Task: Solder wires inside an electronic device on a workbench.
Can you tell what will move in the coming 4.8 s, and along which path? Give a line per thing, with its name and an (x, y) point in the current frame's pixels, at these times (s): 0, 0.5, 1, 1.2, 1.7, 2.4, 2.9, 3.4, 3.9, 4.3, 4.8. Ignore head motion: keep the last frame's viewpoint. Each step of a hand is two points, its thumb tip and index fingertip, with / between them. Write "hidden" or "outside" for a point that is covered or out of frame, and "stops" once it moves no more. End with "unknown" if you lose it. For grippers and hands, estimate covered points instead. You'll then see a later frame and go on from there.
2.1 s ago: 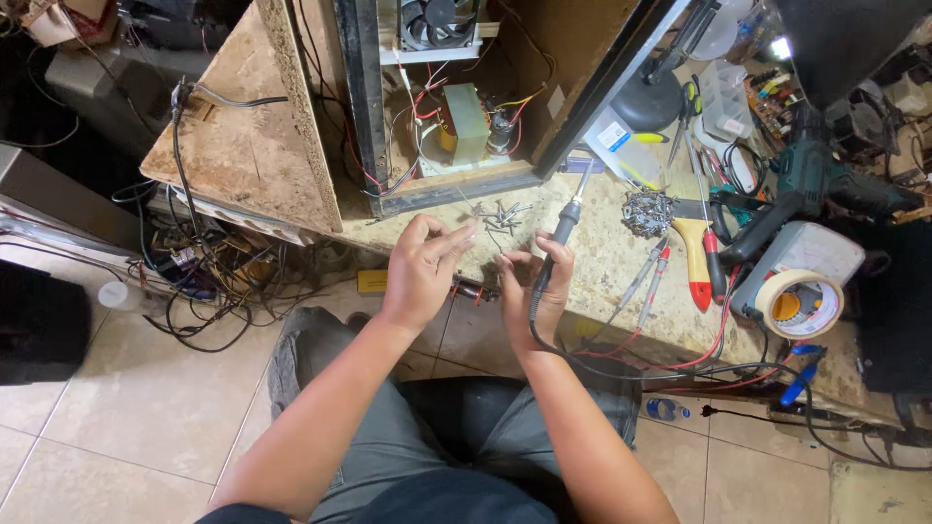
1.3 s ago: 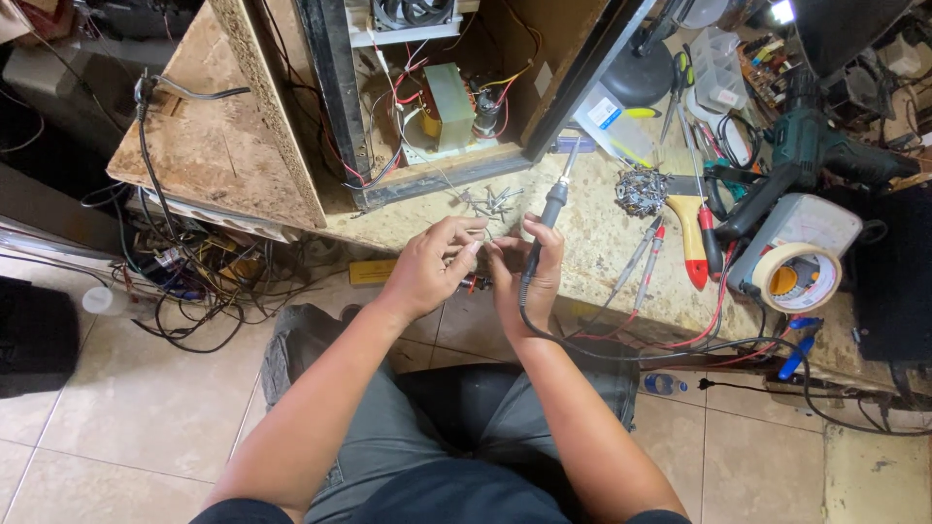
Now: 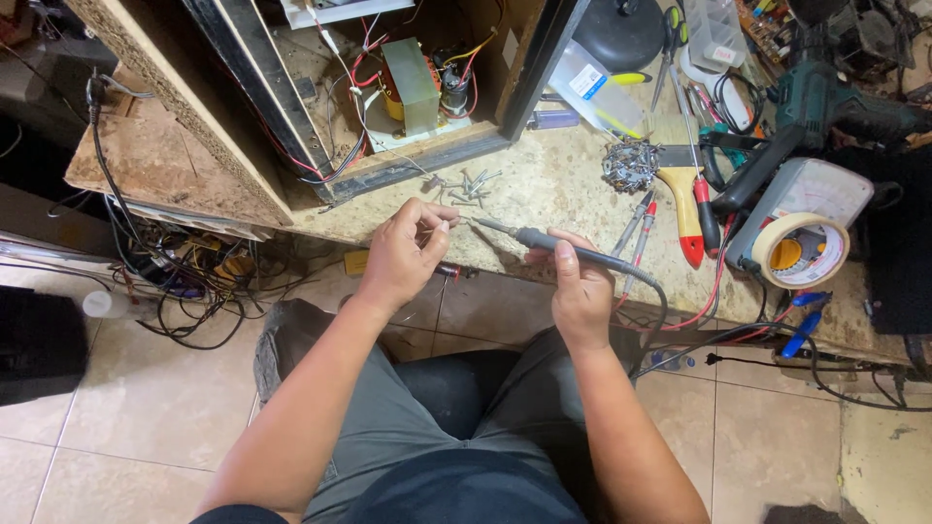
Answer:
soldering iron: (545, 242) (539, 241) (559, 236) (562, 236) (562, 234) (561, 236) (563, 234) (562, 235) (573, 237) (617, 247) (561, 165)
thin wire: (441, 202) (437, 202) (437, 199) (438, 196) (421, 188) (413, 181) (389, 166) (391, 162) hidden hidden hidden
left hand: (443, 226)/(435, 231) (443, 226)/(435, 231) (442, 226)/(435, 230) (449, 234)/(444, 231) (434, 227)/(444, 215) (421, 212)/(433, 211) (428, 197)/(425, 172) (419, 196)/(434, 190) (392, 167)/(400, 152) (375, 147)/(378, 151) (365, 132)/(371, 156)
right hand: (559, 244)/(547, 232) (557, 244)/(543, 231) (585, 243)/(567, 226) (591, 243)/(575, 226) (588, 244)/(573, 226) (589, 247)/(573, 228) (592, 246)/(577, 225) (593, 246)/(577, 227) (604, 248)/(583, 228) (646, 265)/(625, 237) (582, 186)/(587, 144)

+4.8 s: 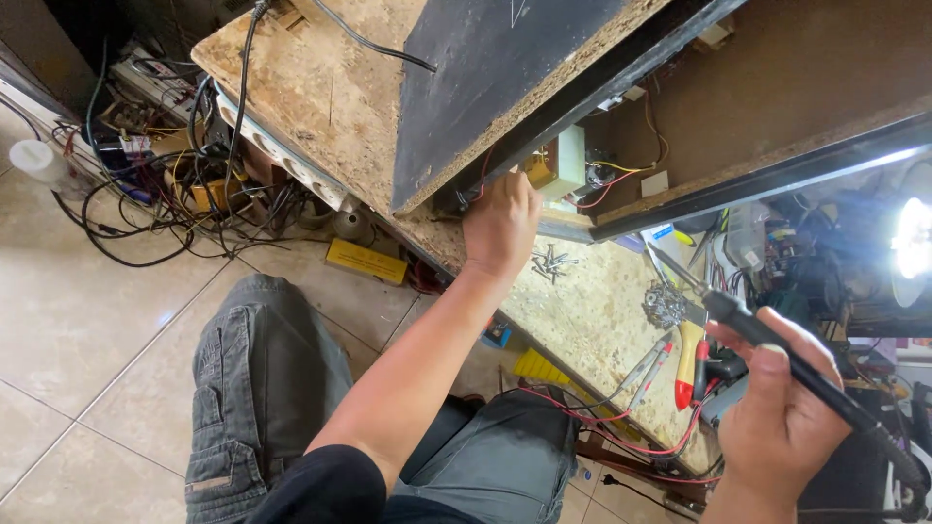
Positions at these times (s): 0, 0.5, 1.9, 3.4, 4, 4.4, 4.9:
soldering iron: (743, 323) (731, 372) (723, 362) (642, 302) (649, 313) (647, 304) (622, 251)
left hand: (523, 185)/(516, 206) (573, 197)/(576, 195) (512, 177)/(524, 167) (529, 152)/(518, 148) (536, 127)/(520, 135) (520, 127)/(512, 134) (520, 132)/(512, 125)
right hand: (770, 353)/(766, 318) (762, 406)/(751, 373) (753, 400)/(742, 364) (636, 329)/(643, 318) (648, 351)/(659, 336) (651, 339)/(660, 326) (630, 279)/(644, 270)

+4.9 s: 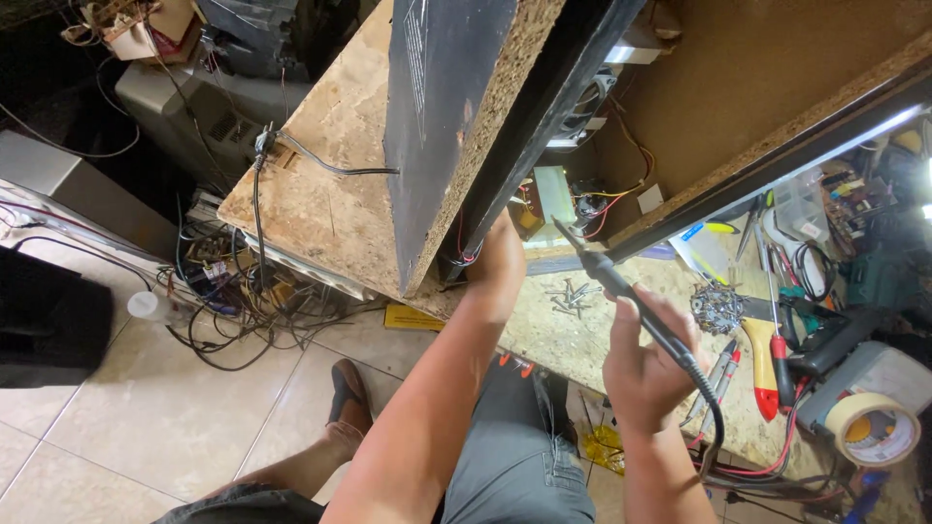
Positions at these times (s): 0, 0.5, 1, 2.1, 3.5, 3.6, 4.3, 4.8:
soldering iron: (612, 279) (649, 326) (658, 346) (637, 345) (586, 278) (612, 276) (598, 226) (593, 232)
left hand: (489, 187)/(483, 181) (505, 245)/(504, 211) (507, 294)/(513, 277) (495, 255)/(492, 250) (507, 261)/(511, 244) (515, 262)/(503, 248) (494, 286)/(505, 240) (502, 259)/(506, 247)
right hand: (627, 307)/(639, 293) (666, 361)/(682, 347) (678, 383)/(691, 370) (659, 387)/(675, 370) (598, 299)/(613, 287) (634, 311)/(645, 299) (528, 250)/(543, 249) (533, 264)/(542, 269)

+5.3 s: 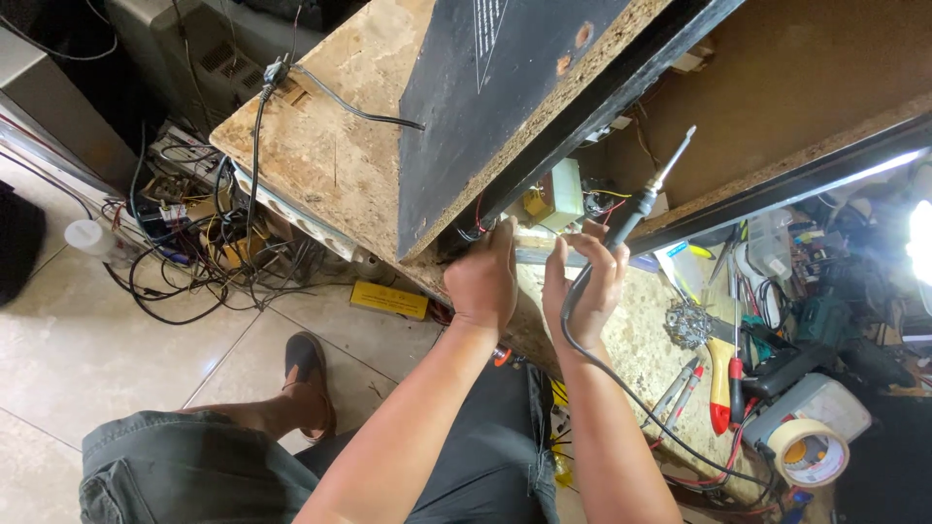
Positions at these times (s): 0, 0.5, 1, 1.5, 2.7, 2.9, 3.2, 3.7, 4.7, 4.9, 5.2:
soldering iron: (629, 221) (605, 224) (636, 213) (641, 239) (624, 228) (616, 219) (622, 222) (618, 221) (608, 216) (638, 227) (675, 290)
thin wire: (533, 233) (530, 242) (538, 237) (522, 244) (531, 257) (523, 250) (528, 251) (529, 253) (523, 257) (521, 254) (498, 225)
left hand: (509, 235)/(509, 226) (504, 242)/(510, 229) (511, 241)/(518, 236) (503, 252)/(518, 248) (510, 268)/(513, 264) (503, 264)/(501, 261) (506, 265)/(509, 255) (498, 265)/(504, 262) (498, 279)/(502, 282) (510, 265)/(505, 257) (504, 239)/(495, 234)
right hand: (563, 236)/(575, 240) (552, 257)/(563, 262) (571, 246)/(585, 253) (563, 274)/(595, 276) (554, 255)/(575, 257) (548, 247)/(567, 248) (550, 246)/(570, 246) (551, 250)/(572, 248) (548, 256)/(561, 251) (551, 264)/(585, 250) (657, 346)/(664, 315)

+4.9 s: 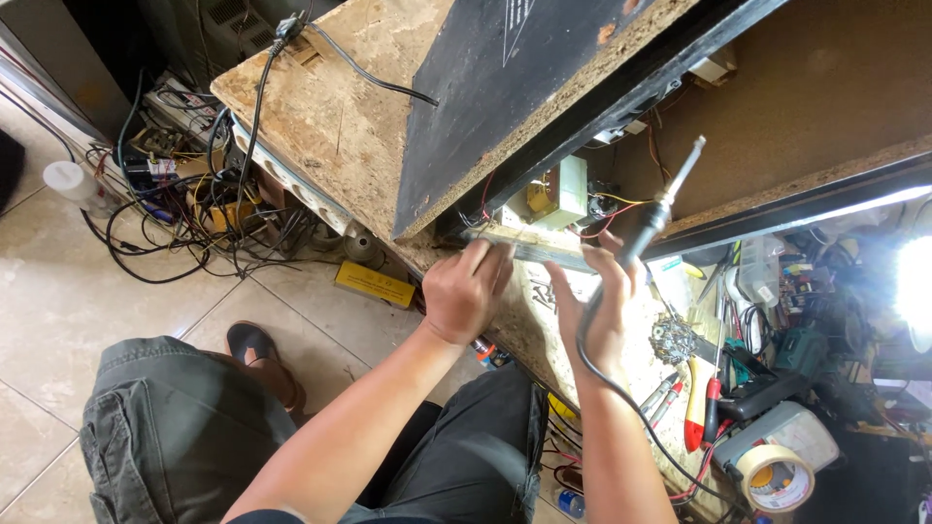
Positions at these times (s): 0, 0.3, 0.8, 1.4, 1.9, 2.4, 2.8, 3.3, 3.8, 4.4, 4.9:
soldering iron: (645, 233) (672, 302) (605, 233) (603, 237) (631, 277) (632, 282) (572, 262) (570, 236) (560, 226) (543, 220) (539, 216)
thin wire: (521, 249) (501, 218) (530, 252) (533, 256) (500, 215) hidden hidden hidden hidden hidden hidden
left hand: (509, 258)/(505, 250) (506, 233)/(497, 226) (499, 263)/(509, 251) (498, 267)/(510, 259) (501, 240)/(499, 229) (507, 227)/(506, 227) (508, 236)/(513, 250) (497, 239)/(506, 235) (502, 224)/(508, 243) (502, 230)/(513, 252) (504, 233)/(516, 248)
right hand: (552, 262)/(588, 250) (648, 356)/(658, 326) (547, 263)/(567, 253) (557, 256)/(566, 260) (602, 313)/(615, 303) (643, 308)/(664, 297) (567, 275)/(581, 268) (569, 250)/(578, 245) (555, 233)/(564, 231) (534, 218)/(543, 218) (530, 211)/(537, 215)

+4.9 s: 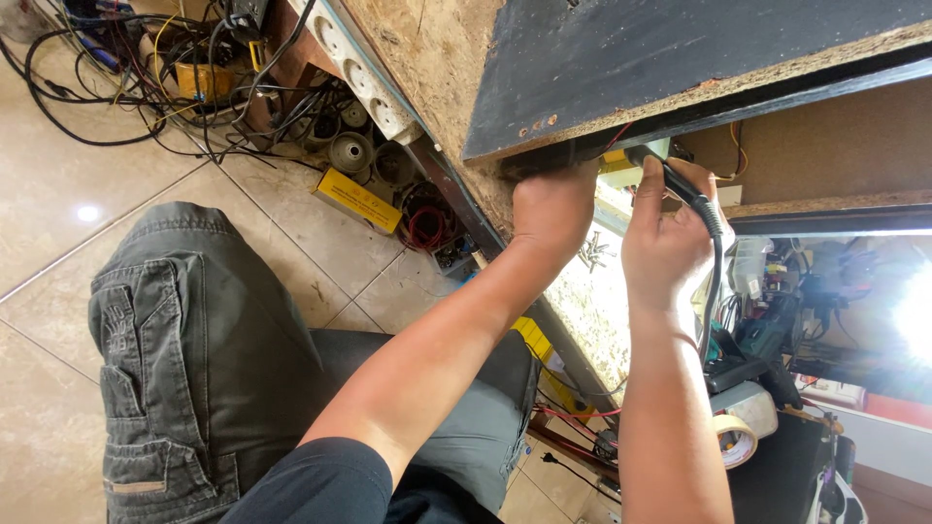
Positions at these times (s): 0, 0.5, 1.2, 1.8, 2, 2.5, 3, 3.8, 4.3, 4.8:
soldering iron: (660, 172) (661, 166) (676, 205) outside outside outside outside (753, 335) (695, 257) (689, 237)
open wooden speaker cabinet: (757, 146) (757, 146) (757, 146) (757, 146) (827, 100) (790, 107) (764, 140) (713, 204) stops
left hand: (571, 179)/(582, 199) (574, 177)/(583, 199) (575, 171)/(577, 193) (588, 169)/(578, 173) (591, 175)/(580, 178) (596, 182)/(588, 186) (602, 198)/(594, 196) (584, 197)/(586, 189) (571, 208)/(588, 169) (572, 202)/(592, 176)
right hand: (653, 163)/(655, 170) (653, 156)/(659, 165) (657, 200)/(669, 200) outside outside outside unknown

